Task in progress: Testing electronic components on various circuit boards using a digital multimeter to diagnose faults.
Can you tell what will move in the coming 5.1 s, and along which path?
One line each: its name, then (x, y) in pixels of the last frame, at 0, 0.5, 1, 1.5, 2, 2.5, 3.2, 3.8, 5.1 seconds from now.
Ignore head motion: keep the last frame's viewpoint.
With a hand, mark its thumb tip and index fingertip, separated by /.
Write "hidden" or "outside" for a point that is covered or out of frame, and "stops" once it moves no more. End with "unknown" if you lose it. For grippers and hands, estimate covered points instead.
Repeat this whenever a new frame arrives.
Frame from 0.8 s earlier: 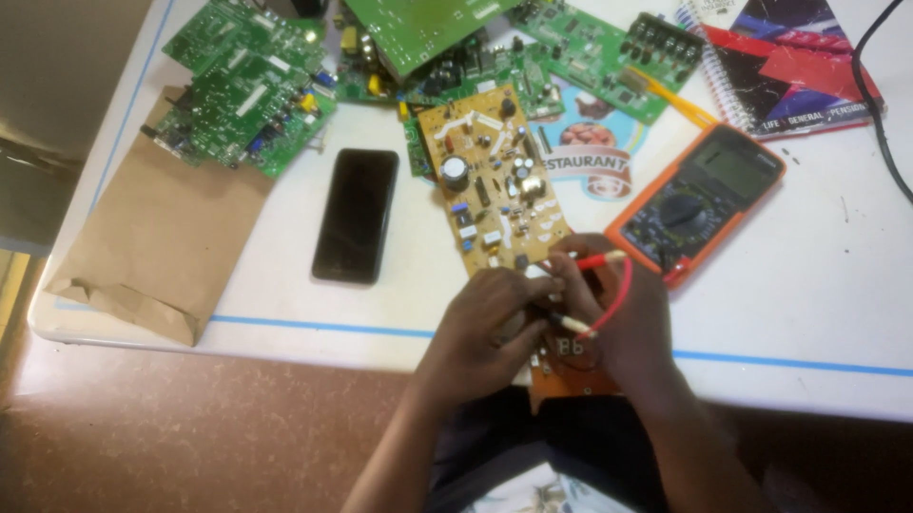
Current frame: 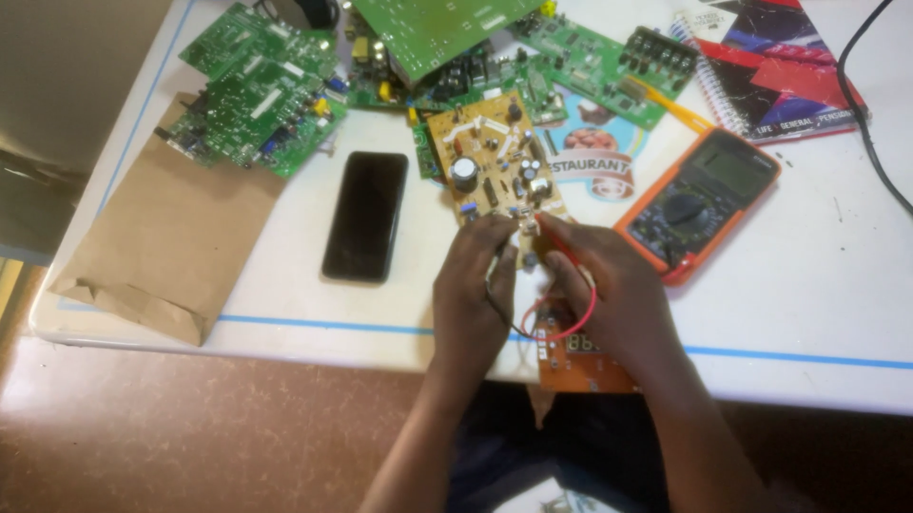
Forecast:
red multimeter probe: (561, 247) (558, 248) (560, 249) (556, 246) (574, 258) (569, 260) (574, 267) (520, 305) (512, 272)
black multimeter probe: (498, 255) (500, 256) (504, 254) (502, 254) (496, 272) (504, 274) (502, 271) (545, 296) (575, 269)
left hand: (507, 245)/(513, 228) (512, 248)/(520, 227) (512, 249)/(521, 229) (510, 249)/(521, 229) (511, 256)/(521, 240) (516, 260)/(525, 248) (520, 258)/(529, 239) (550, 305)/(553, 240) (527, 261)/(529, 235)
right hand: (550, 260)/(546, 223) (549, 262)/(541, 219) (548, 261)/(539, 218) (545, 264)/(537, 222) (558, 260)/(550, 230) (557, 259)/(548, 238) (555, 266)/(551, 245) (547, 285)/(534, 269) (558, 262)/(552, 241)

